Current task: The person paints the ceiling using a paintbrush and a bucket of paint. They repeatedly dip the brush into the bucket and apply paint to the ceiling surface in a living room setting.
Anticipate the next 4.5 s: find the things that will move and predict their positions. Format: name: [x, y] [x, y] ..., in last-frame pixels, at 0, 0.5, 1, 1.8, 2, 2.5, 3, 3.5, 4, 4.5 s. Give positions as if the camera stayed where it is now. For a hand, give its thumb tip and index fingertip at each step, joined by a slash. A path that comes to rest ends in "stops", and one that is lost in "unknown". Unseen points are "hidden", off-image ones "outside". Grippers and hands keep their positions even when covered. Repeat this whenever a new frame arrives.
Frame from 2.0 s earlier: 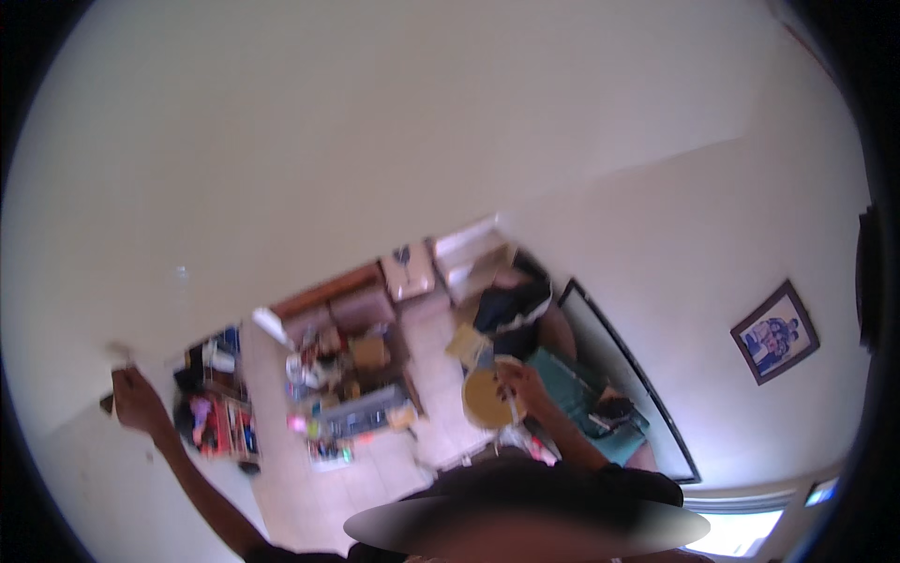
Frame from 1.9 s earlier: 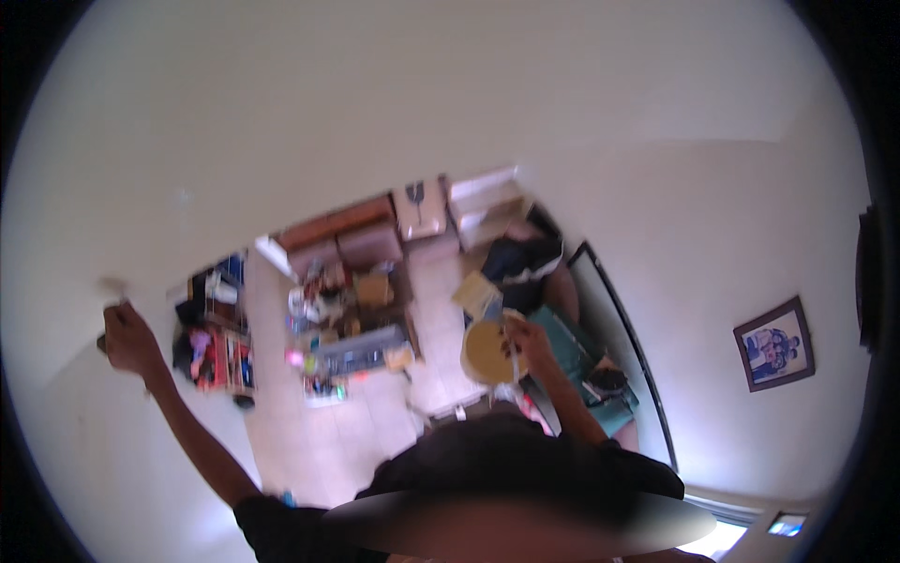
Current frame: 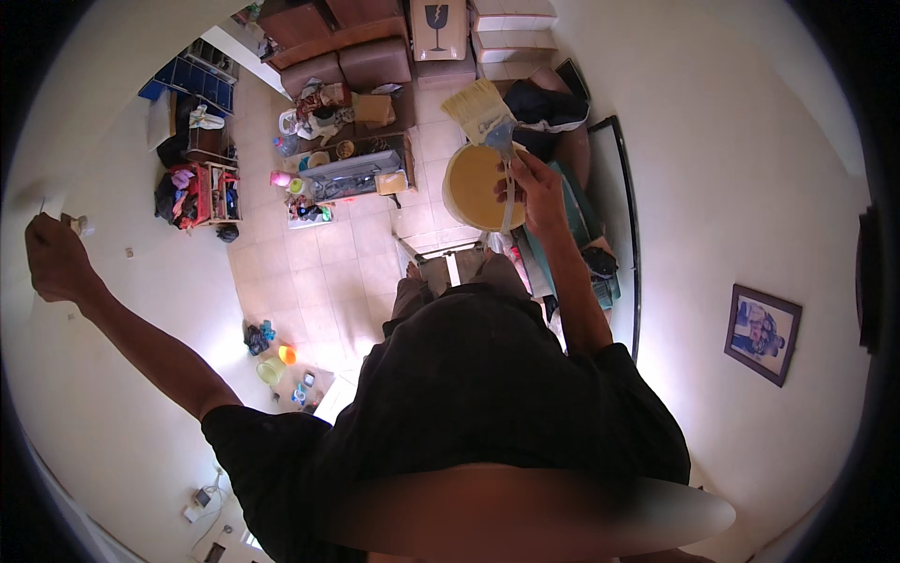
white paint bucket: [485, 186] [471, 183] [419, 219] [417, 206] [420, 198] [429, 203] [426, 210] [410, 180] [414, 180] [416, 173]
paintbrush with red-tipped handle: [495, 131] [460, 135] [398, 169] [527, 117] [514, 183] [414, 175] [400, 205] [416, 168] [450, 137] [423, 200]
left hand: [39, 221]/[44, 218] [218, 212]/[220, 202] [356, 213]/[409, 189] [328, 217]/[370, 183] [328, 211]/[361, 177] [334, 207]/[375, 179] [336, 213]/[376, 182] [324, 211]/[362, 173] [331, 213]/[372, 180] [331, 205]/[376, 173]
right hand: [515, 160]/[503, 152] [487, 164]/[474, 155] [444, 198]/[420, 186] [552, 170]/[551, 145] [565, 207]/[553, 169] [435, 203]/[426, 183] [420, 218]/[409, 206] [460, 176]/[449, 166] [482, 161]/[486, 148] [470, 193]/[464, 187]

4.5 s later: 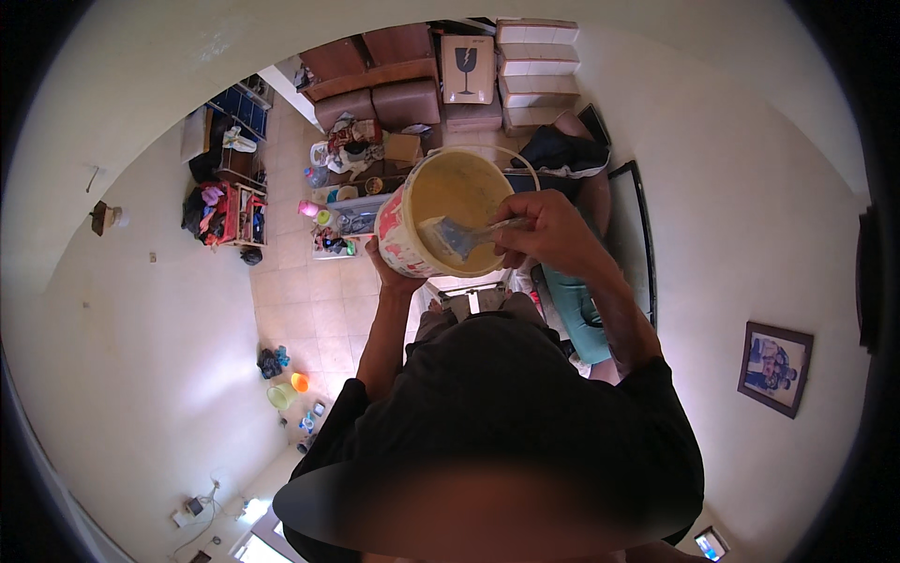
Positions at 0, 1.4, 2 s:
white paint bucket: [447, 215] [444, 195] [456, 202]
paintbrush with red-tipped handle: [458, 238] [461, 211] [477, 221]
left hand: [366, 239]/[409, 213] [371, 217]/[408, 190] [372, 229]/[416, 197]
right hand: [501, 233]/[495, 228] [478, 177]/[480, 196] [515, 244]/[498, 207]

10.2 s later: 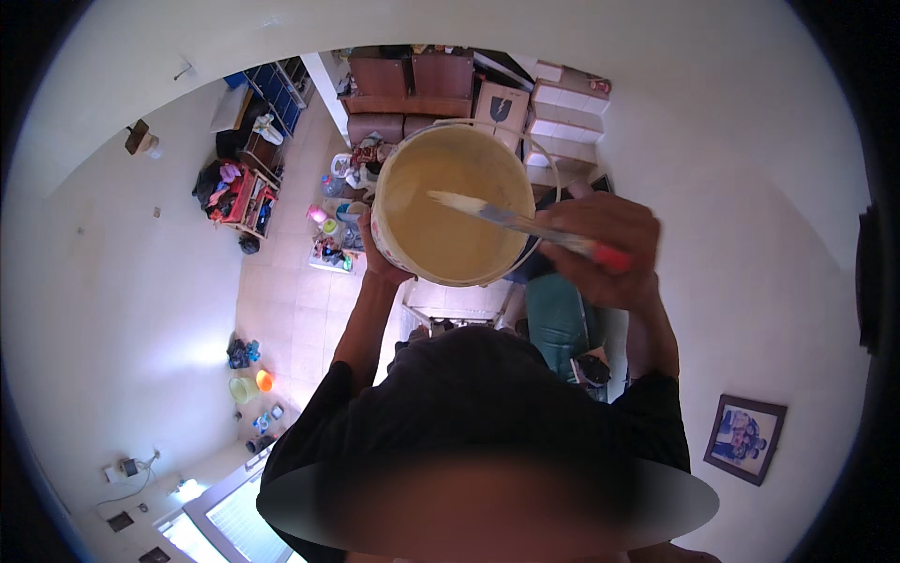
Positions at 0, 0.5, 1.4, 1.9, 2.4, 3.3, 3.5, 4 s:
white paint bucket: [453, 204] [461, 228] [482, 257] [466, 225] [469, 218] [481, 242] [470, 222] [467, 206]
paintbrush with red-tipped handle: [501, 217] [484, 216] [473, 232] [495, 202] [490, 184] [469, 231] [479, 212] [518, 178]
left hand: [362, 210]/[409, 188] [354, 205]/[405, 190] [389, 224]/[428, 209] [373, 231]/[421, 215] [369, 221]/[425, 197] [382, 213]/[438, 204] [381, 214]/[428, 203] [370, 214]/[423, 192]
right hand: [548, 251]/[551, 224] [511, 245]/[522, 223] [475, 237]/[466, 222] [536, 194]/[523, 195] [517, 201]/[518, 182] [472, 234]/[470, 219] [505, 200]/[504, 196] [541, 165]/[543, 167]

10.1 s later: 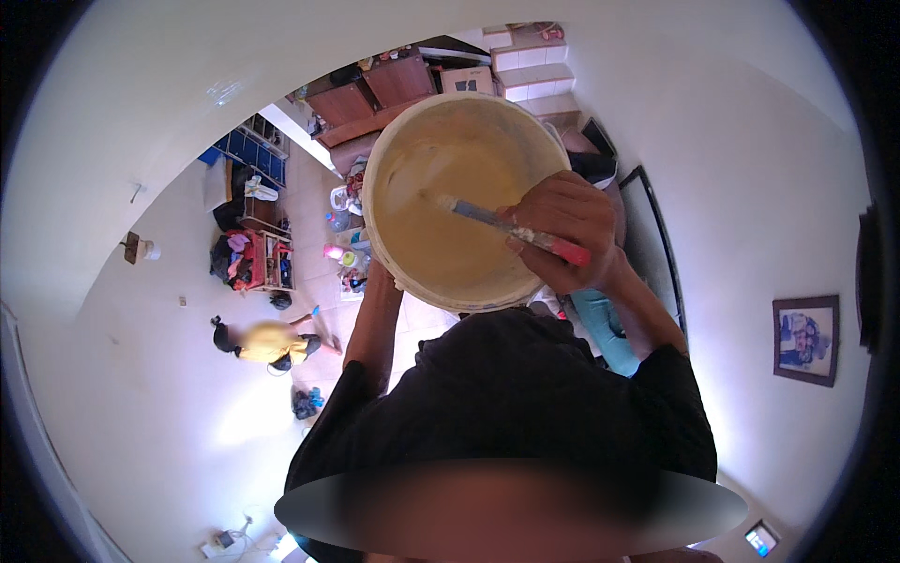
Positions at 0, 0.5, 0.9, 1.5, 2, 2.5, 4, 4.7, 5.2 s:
white paint bucket: [467, 201] [472, 192] [472, 201] [501, 226] [479, 189] [479, 185] [473, 186] [458, 189] hidden
paintbrush with red-tipped handle: [478, 214] [497, 203] [487, 185] [475, 240] [511, 161] [488, 178] outside hidden hidden
left hand: [359, 197]/[402, 174] [383, 203]/[428, 186] [380, 196]/[426, 182] [398, 206]/[454, 191] [389, 213]/[444, 185] [399, 211]/[452, 179] [389, 222]/[442, 181] [383, 228]/[432, 190] unknown
right hand: [519, 241]/[515, 219] [526, 238]/[536, 218] [507, 223]/[502, 194] [481, 246]/[469, 227] [558, 150]/[546, 156] [511, 153]/[509, 164] outside unknown

